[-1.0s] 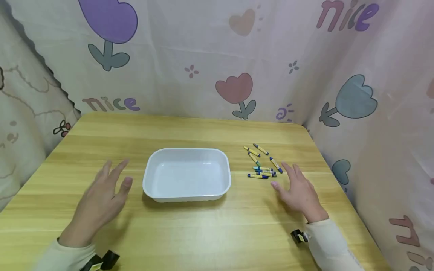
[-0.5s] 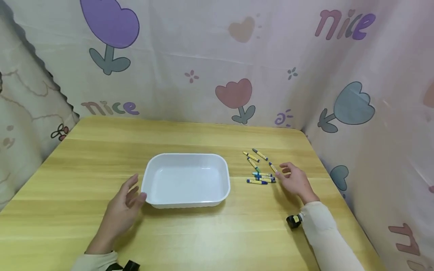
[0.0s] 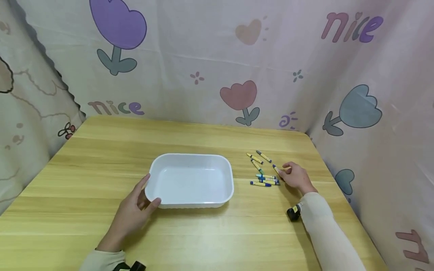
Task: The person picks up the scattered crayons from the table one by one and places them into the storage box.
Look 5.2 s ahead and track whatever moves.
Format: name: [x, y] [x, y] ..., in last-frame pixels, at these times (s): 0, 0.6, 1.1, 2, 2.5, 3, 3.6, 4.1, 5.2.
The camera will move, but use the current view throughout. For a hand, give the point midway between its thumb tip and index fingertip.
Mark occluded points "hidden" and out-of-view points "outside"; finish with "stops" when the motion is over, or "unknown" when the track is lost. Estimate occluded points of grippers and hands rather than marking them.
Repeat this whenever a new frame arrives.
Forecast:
blue crayon with yellow wrapper: [277, 171] [279, 171] [280, 168] [273, 161] [264, 159] [254, 156] [243, 156] [233, 158] [212, 162]
right hand: [278, 171] [276, 173] [279, 169] [268, 157] [261, 155] [249, 153] [237, 154] [225, 157] [203, 161]

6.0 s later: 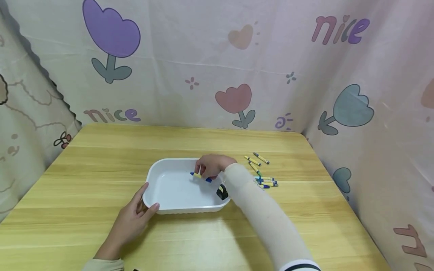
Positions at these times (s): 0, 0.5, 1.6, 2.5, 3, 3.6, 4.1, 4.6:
right hand: [194, 179] [196, 185] [195, 176] [225, 157] [242, 154] [257, 154] [257, 158] [257, 158]

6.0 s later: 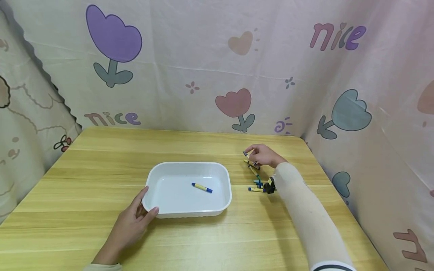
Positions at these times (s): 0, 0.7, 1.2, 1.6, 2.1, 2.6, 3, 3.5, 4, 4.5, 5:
gray crayon with yellow wrapper: [250, 159] [239, 158] [228, 160] [220, 162] [211, 170] [206, 177] [206, 180] [206, 184] stops
right hand: [243, 157] [231, 156] [220, 158] [211, 160] [201, 170] [197, 179] [197, 182] [199, 185] [200, 185] [198, 176] [217, 158]

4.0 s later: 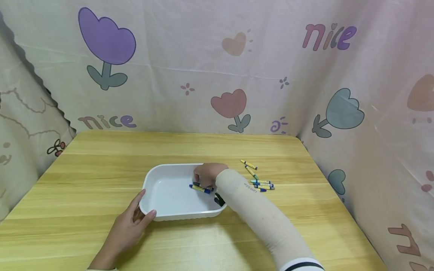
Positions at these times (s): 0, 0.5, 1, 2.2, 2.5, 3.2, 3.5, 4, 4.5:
yellow crayon: [249, 164] [249, 164] [249, 164] [249, 164] [248, 164] [248, 163] [248, 163] [245, 159] [239, 159]
right hand: [196, 186] [195, 177] [213, 159] [246, 162] [245, 164] [244, 163] [244, 162] [238, 159] [232, 157]

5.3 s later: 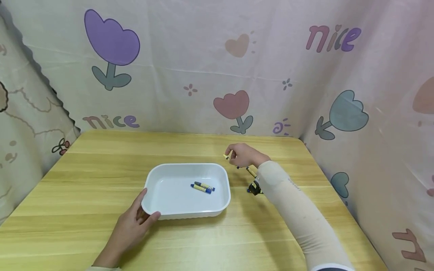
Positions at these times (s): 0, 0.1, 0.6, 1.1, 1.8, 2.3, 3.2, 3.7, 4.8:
yellow crayon: [231, 161] [229, 162] [223, 165] [215, 172] [204, 179] [199, 186] [200, 194] stops
right hand: [224, 159] [222, 160] [215, 164] [205, 172] [196, 181] [192, 187] [194, 190] [197, 176] [242, 166]

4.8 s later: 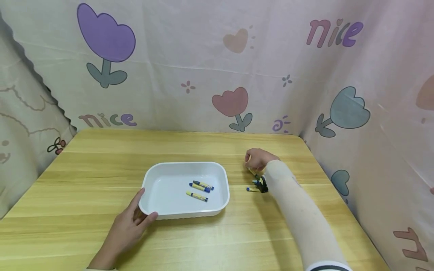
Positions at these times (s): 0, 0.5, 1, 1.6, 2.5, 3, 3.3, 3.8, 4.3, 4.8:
green crayon with yellow wrapper: [252, 172] [252, 172] [251, 171] [241, 164] [217, 167] [206, 174] [202, 179] [201, 186] [200, 193] [200, 193]
right hand: [241, 165] [246, 172] [246, 171] [235, 163] [207, 167] [197, 174] [193, 181] [193, 189] [193, 192] [193, 182]

